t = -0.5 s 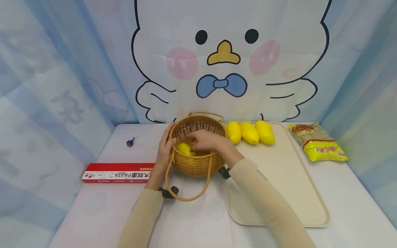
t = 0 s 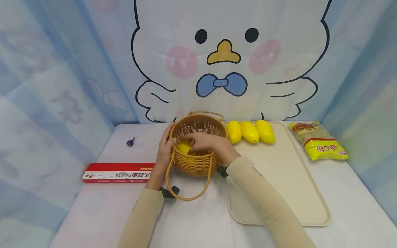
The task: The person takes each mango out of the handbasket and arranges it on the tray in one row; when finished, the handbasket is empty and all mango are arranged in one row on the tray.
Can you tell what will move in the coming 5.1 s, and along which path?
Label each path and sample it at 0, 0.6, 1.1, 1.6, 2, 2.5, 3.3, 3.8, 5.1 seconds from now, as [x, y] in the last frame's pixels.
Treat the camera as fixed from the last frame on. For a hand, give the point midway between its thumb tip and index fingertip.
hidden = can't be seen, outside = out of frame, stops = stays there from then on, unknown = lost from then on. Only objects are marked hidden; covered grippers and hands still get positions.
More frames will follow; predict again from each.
yellow mango: [185, 149] [186, 151] [188, 153] [188, 152] [188, 150] [189, 152] [190, 146] [191, 139] [226, 116]
right hand: [186, 145] [187, 150] [188, 152] [189, 151] [190, 150] [192, 150] [192, 143] [194, 137] [231, 117]

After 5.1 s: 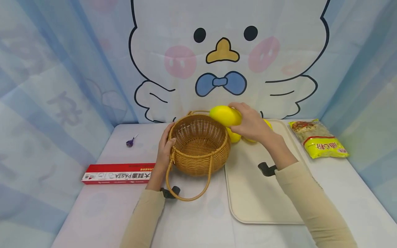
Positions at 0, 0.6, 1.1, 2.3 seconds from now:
yellow mango: [226, 116] [250, 115] [269, 116] [281, 130]
right hand: [230, 117] [254, 116] [273, 117] [285, 128]

